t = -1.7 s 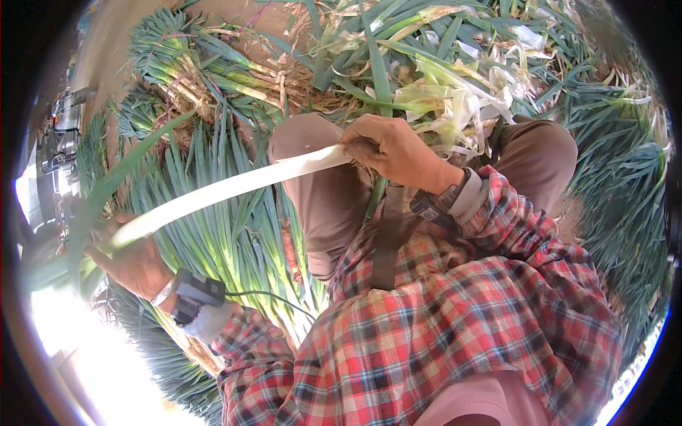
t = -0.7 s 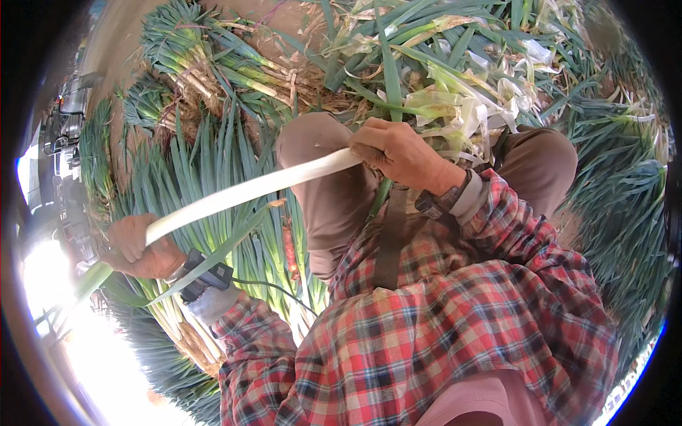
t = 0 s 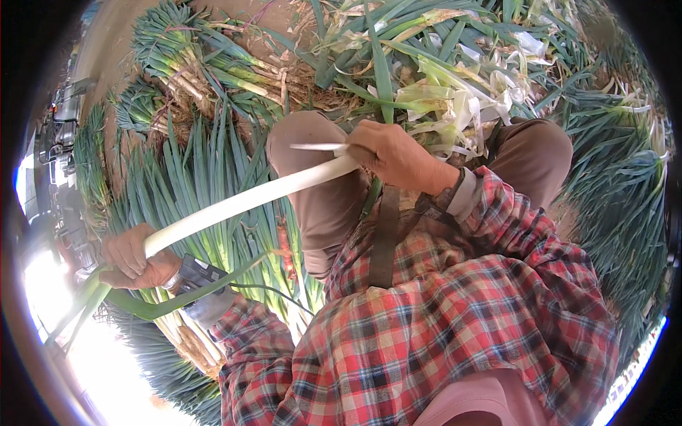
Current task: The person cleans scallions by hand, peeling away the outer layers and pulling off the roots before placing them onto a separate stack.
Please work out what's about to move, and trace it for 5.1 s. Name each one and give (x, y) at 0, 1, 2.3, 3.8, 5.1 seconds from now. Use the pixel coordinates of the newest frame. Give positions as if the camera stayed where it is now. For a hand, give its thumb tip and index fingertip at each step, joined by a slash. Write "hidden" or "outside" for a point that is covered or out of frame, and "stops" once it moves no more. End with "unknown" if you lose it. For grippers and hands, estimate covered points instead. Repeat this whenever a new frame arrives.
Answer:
long white-stalked scallion: (179, 230) (65, 222) (157, 310) hidden hidden
thick leafy scallion: hidden hidden hidden (307, 13) (493, 16)
right hand: (349, 154)/(344, 145) (388, 98)/(388, 87) (272, 37)/(276, 34) (401, 90)/(402, 61) (503, 35)/(498, 15)

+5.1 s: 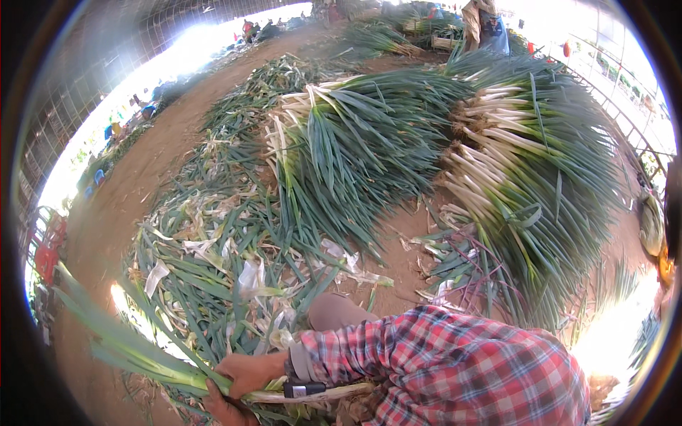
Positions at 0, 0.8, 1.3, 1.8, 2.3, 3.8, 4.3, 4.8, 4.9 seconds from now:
thick leafy scallion: (218, 383) (224, 397) (230, 404) outside outside outside outside outside outside
left hand: (197, 383)/(203, 371) (206, 395)/(208, 393) (209, 406)/(213, 399) outside outside outside outside outside outside/(193, 424)
right hand: (228, 394)/(217, 386) (237, 406)/(224, 390) (242, 410)/(229, 398) (332, 367)/(318, 365) outside outside outside/(207, 422) outside/(214, 423) outside/(218, 422)

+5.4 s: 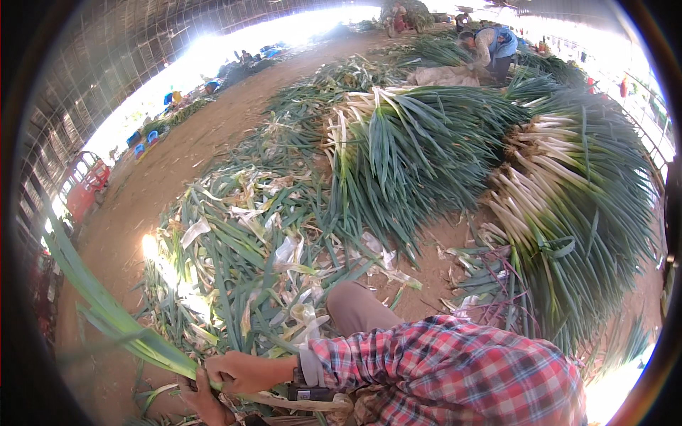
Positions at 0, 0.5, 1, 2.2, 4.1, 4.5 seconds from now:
thick leafy scallion: (208, 378) (212, 388) outside outside hidden hidden
left hand: (187, 368)/(186, 363) (176, 375)/(181, 370) (131, 417)/(137, 417) unknown
right hand: (224, 387)/(221, 376) (269, 384)/(261, 380) (325, 389)/(329, 382) (299, 402)/(298, 403) (297, 369)/(296, 371) (288, 384)/(282, 383)

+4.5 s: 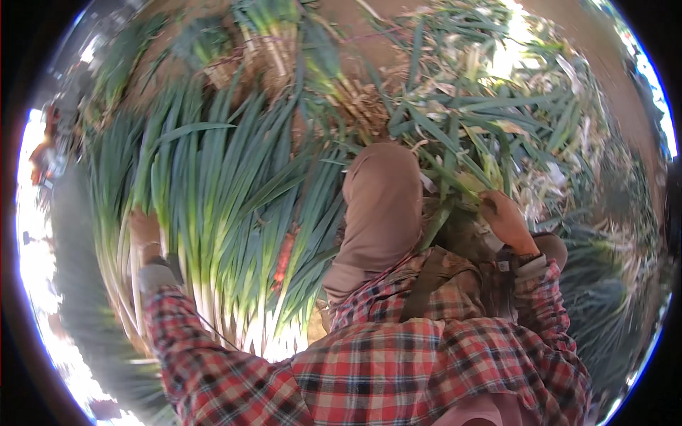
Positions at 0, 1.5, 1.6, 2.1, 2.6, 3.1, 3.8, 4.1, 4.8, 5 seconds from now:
slightly curved scallion: hidden hidden hidden hidden hidden hidden hidden (340, 86) (365, 81) (400, 90)
bunch of green leaves and peelings: (485, 154) (489, 188) (497, 184) (598, 49) hidden hidden hidden hidden hidden hidden
bunch of dry skins and leaf scraps: hidden hidden hidden (555, 111) (555, 111) (491, 127) (493, 97) hidden hidden hidden
left hand: (131, 220)/(117, 211) (454, 163)/(444, 159) (462, 157)/(452, 154) unknown
right hand: (468, 202)/(467, 192) (492, 199)/(473, 207) (498, 190)/(479, 199) (627, 73)/(616, 75) (487, 215)/(480, 230) (479, 231)/(460, 235) (582, 84)/(574, 82) (530, 154)/(524, 155) (400, 140)/(398, 132) (433, 154)/(424, 149)

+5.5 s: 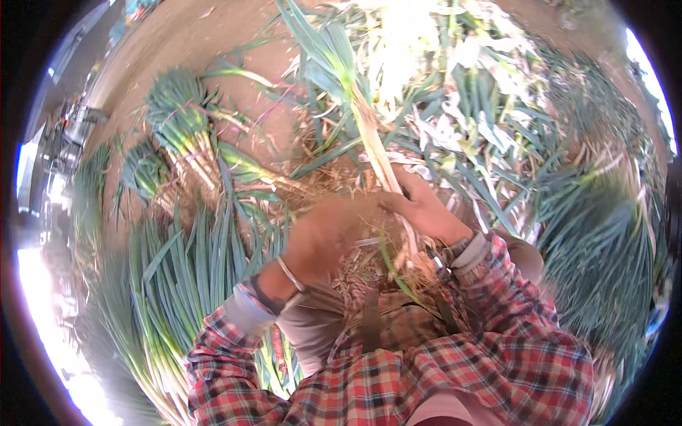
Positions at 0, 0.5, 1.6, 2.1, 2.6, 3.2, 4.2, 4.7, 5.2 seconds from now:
slightly curved scallion: (364, 122) (401, 199) (368, 219) (330, 221) (302, 217) (341, 223) (328, 254) (270, 219) (191, 238)
left hand: (351, 229)/(352, 212) (368, 132)/(383, 121) (332, 167)/(342, 142) (302, 155)/(318, 144) (244, 167)/(281, 150) (301, 181)/(320, 162) (300, 192)/(304, 187) (217, 149)/(227, 151) (107, 174)/(111, 171)
right hand: (377, 193)/(372, 179) (403, 219)/(398, 198) (347, 202)/(369, 163) (328, 231)/(327, 213) (418, 208)/(424, 190) (328, 218)/(339, 201) (347, 271)/(362, 267) (383, 297)/(388, 283) (444, 279)/(450, 275)

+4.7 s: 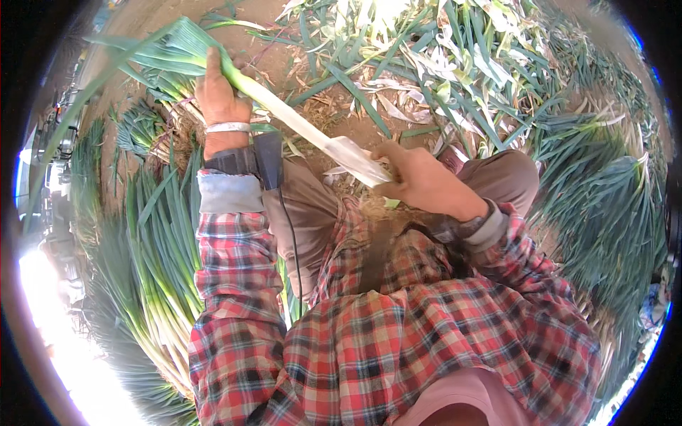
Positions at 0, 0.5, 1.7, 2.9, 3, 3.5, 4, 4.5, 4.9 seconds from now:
slightly curved scallion: (256, 92) (180, 116) (147, 104) (256, 118) (259, 121) (290, 99) (265, 114) (166, 145) (217, 120)
thin strip of scallion skin: hidden hidden hidden hidden hidden hidden (376, 158) (436, 195) hidden
left hand: (211, 49)/(220, 52) (104, 100)/(108, 98) (108, 105)/(120, 82) (228, 90)/(251, 67) (233, 88)/(253, 67) (267, 70)/(283, 50) (234, 82)/(252, 66) (117, 110)/(131, 92) (167, 89)/(175, 69)
right hand: (377, 189)/(381, 174) (443, 177)/(450, 176) (393, 193)/(392, 186) (270, 148)/(277, 144) (275, 146)/(281, 143) (294, 97)/(298, 91) (412, 140)/(412, 144) (431, 176)/(429, 163) (249, 143)/(255, 132)

